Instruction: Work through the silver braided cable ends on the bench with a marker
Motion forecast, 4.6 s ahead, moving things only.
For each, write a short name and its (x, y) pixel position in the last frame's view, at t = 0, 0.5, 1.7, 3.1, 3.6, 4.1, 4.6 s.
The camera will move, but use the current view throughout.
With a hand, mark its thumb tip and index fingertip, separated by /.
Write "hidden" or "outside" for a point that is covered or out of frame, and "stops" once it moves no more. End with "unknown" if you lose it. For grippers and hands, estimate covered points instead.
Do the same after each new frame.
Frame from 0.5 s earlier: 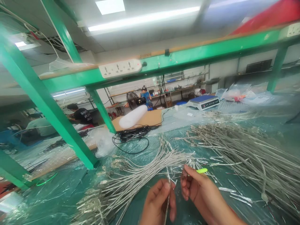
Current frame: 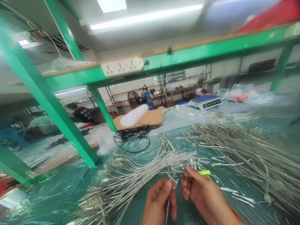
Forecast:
silver braided cable: (169, 199) (166, 201) (167, 198) (172, 200) (172, 186) (168, 185) (168, 196)
neon yellow marker: (203, 173) (202, 175) (197, 184) (197, 185) (196, 186) (203, 180) (208, 172)
left hand: (169, 179)/(177, 187) (169, 179)/(175, 188) (170, 180)/(172, 182) (175, 186)/(174, 191) (173, 187)/(172, 194) (170, 184)/(170, 189) (169, 180)/(172, 187)
right hand: (187, 165)/(186, 178) (185, 167)/(184, 179) (177, 177)/(176, 173) (174, 182)/(180, 192) (172, 183)/(181, 194) (182, 170)/(188, 182) (186, 160)/(191, 175)

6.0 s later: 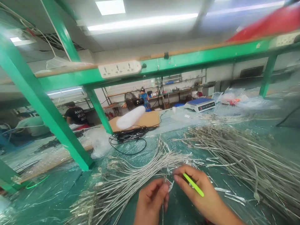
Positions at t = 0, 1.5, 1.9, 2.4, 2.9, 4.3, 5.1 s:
silver braided cable: (164, 200) (160, 200) (160, 200) (160, 199) (162, 200) (168, 190) (168, 184)
neon yellow marker: (193, 184) (195, 213) (195, 213) (192, 214) (189, 213) (192, 195) (199, 192)
left hand: (168, 184)/(171, 187) (163, 181)/(164, 179) (164, 182)/(164, 183) (164, 182)/(165, 181) (164, 182)/(168, 182) (169, 188)/(172, 188) (169, 188)/(171, 189)
right hand: (175, 177)/(176, 182) (174, 195)/(162, 195) (175, 197)/(164, 200) (173, 197)/(163, 198) (173, 194)/(163, 191) (173, 184)/(170, 186) (178, 179)/(181, 186)

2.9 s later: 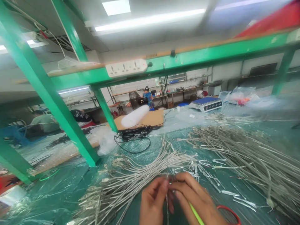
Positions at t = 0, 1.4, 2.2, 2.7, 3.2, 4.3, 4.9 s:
silver braided cable: (167, 199) (173, 189) (173, 183) (171, 199) (172, 199) (181, 191) (174, 185)
neon yellow marker: (196, 214) (199, 196) (207, 194) (202, 189) (201, 193) (206, 182) (201, 203)
left hand: (170, 181)/(173, 181) (175, 187)/(178, 188) (175, 187)/(176, 189) (173, 184)/(179, 189) (171, 184)/(177, 195) (180, 194)/(188, 207) (174, 186)/(178, 195)
right hand: (179, 194)/(169, 191) (179, 184)/(176, 185) (185, 178)/(187, 187) (182, 178)/(179, 180) (180, 185)/(177, 187) (182, 173)/(187, 190) (181, 187)/(176, 185)

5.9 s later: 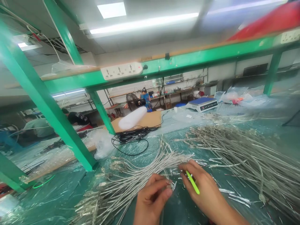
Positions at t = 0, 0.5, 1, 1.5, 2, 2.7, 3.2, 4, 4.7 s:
silver braided cable: (169, 184) (166, 186) outside outside outside outside outside (148, 189) (147, 189)
neon yellow marker: (193, 182) hidden hidden hidden hidden hidden hidden outside outside
red-handled scissors: (229, 213) (229, 213) (229, 213) (206, 224) outside (161, 222) (165, 219) outside outside
left hand: (171, 190)/(173, 187) (175, 194)/(163, 178) (159, 192)/(159, 202) (139, 190)/(150, 199) (142, 192)/(153, 197) (141, 191)/(153, 189) (139, 192)/(152, 194) (142, 188)/(154, 184) (143, 187)/(154, 192)
right hand: (185, 177)/(179, 174) (186, 198)/(179, 194) outside/(213, 224) (210, 220)/(217, 224) (164, 215)/(173, 217) (165, 206)/(171, 208) (166, 201)/(174, 208) (164, 206)/(169, 209) (166, 204)/(168, 208)

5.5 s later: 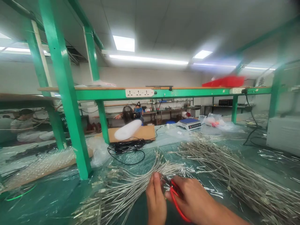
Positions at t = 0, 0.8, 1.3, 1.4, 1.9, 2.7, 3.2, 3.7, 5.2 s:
silver braided cable: (160, 177) (161, 179) (160, 179) (160, 179) (162, 179) (161, 180) (162, 180) (162, 181) (165, 183)
left hand: (158, 175)/(164, 182) (158, 174)/(166, 184) (156, 176)/(163, 181) (155, 176)/(162, 182) (158, 177)/(164, 182) (157, 178)/(162, 180) (159, 180)/(163, 182) (161, 179)/(164, 183) (152, 171)/(167, 179)
right hand: (170, 192)/(178, 195) (170, 193)/(178, 196) (170, 194)/(178, 196) (170, 192)/(178, 196) (171, 196)/(179, 199) (173, 192)/(177, 197) (171, 193)/(178, 198) (172, 192)/(177, 198) (176, 187)/(173, 184)

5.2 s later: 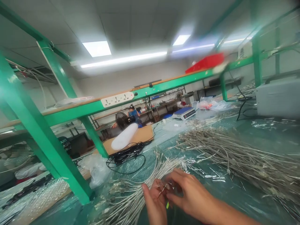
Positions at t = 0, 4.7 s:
silver braided cable: (162, 191) (141, 223)
left hand: (146, 183)/(164, 186) (162, 183)/(164, 177)
right hand: (172, 193)/(169, 191) (175, 170)/(174, 168)

